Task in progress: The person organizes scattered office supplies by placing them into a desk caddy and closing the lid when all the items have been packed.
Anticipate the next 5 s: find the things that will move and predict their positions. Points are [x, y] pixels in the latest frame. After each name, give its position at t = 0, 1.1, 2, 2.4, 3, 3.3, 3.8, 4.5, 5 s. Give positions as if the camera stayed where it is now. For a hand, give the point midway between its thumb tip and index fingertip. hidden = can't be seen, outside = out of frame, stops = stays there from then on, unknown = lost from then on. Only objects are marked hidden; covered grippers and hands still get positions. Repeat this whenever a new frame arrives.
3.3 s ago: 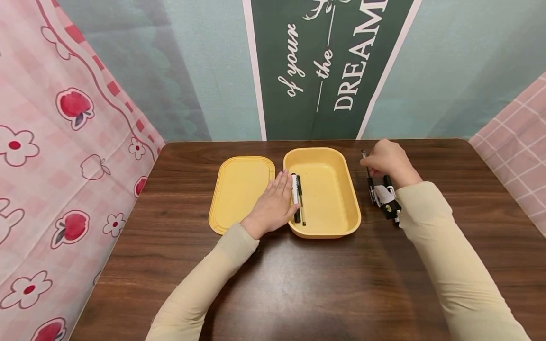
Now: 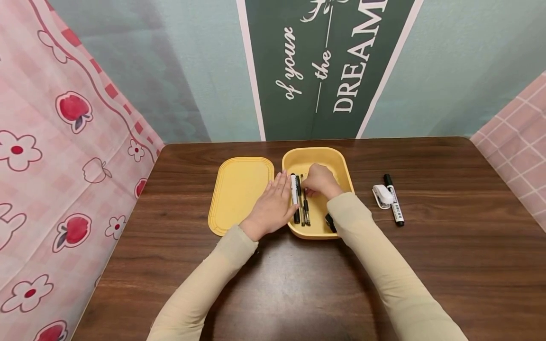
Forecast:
right hand: [312, 188] [311, 188] [312, 179] [318, 164] [361, 151] [385, 161] [402, 179] [400, 186] [400, 186]

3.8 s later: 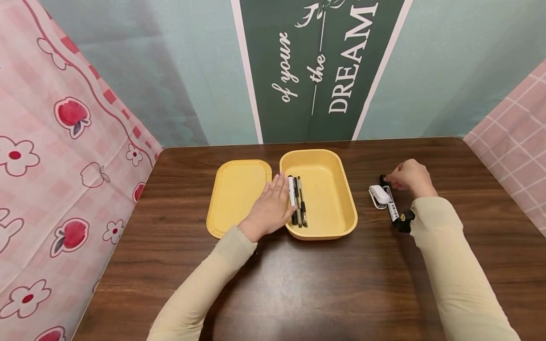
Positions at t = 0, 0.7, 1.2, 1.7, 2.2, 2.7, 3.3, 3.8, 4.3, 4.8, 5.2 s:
white marker with black cap: [390, 200] [391, 199] [391, 199] [390, 200] [391, 201] [390, 201] [389, 199] [383, 187] [359, 181] [332, 186] [323, 188]
right hand: [397, 183] [394, 189] [395, 189] [395, 189] [396, 189] [398, 188] [397, 184] [393, 175] [367, 168] [339, 170] [329, 173]

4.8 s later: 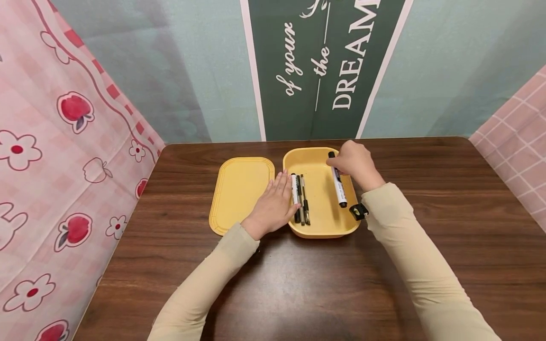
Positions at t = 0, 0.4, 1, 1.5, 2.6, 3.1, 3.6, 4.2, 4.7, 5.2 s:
white marker with black cap: [337, 180] [328, 183] [315, 194] [312, 200] stops
right hand: [344, 164] [333, 168] [319, 179] [315, 184] [315, 186] [315, 186] [317, 182] [331, 173] [362, 170] [393, 180]

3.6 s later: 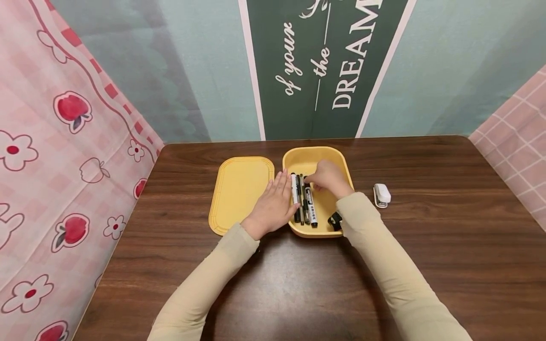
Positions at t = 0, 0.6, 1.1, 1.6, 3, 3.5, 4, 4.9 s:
small white stapler: [382, 195] [382, 195] [382, 195] [382, 195] [383, 199] [382, 194] [369, 172] [321, 162]
right hand: [316, 183] [330, 174] [362, 172] [393, 182] [390, 190] [389, 186] [377, 164] [323, 159]

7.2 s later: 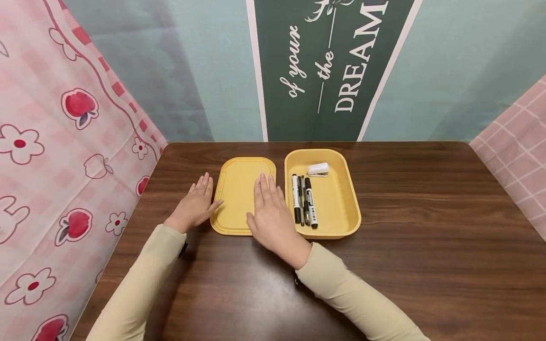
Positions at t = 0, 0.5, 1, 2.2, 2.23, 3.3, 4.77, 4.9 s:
yellow plastic lid: [244, 195] [244, 195] [244, 195] [239, 195] [238, 195] [256, 170] [334, 167] [336, 167]
left hand: [220, 190] [219, 198] [220, 198] [214, 196] [214, 195] [223, 171] [301, 166] [303, 169]
right hand: [258, 198] [262, 210] [266, 213] [270, 203] [270, 202] [301, 176] [387, 174] [390, 173]

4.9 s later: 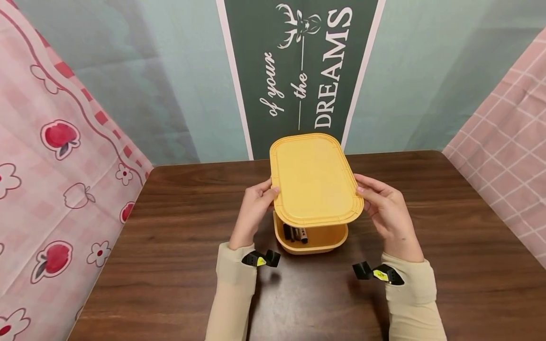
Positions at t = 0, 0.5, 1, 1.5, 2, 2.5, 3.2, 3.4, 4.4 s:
yellow plastic lid: [315, 179] [320, 183] [324, 184] [323, 185] [319, 181] [317, 187] [309, 190] [306, 190] [312, 165]
left hand: [284, 182] [290, 193] [295, 198] [300, 202] [298, 204] [325, 164] [323, 162] [319, 161] [297, 141]
right hand: [363, 182] [369, 181] [367, 182] [357, 179] [347, 168] [336, 173] [323, 181] [319, 182] [341, 185]

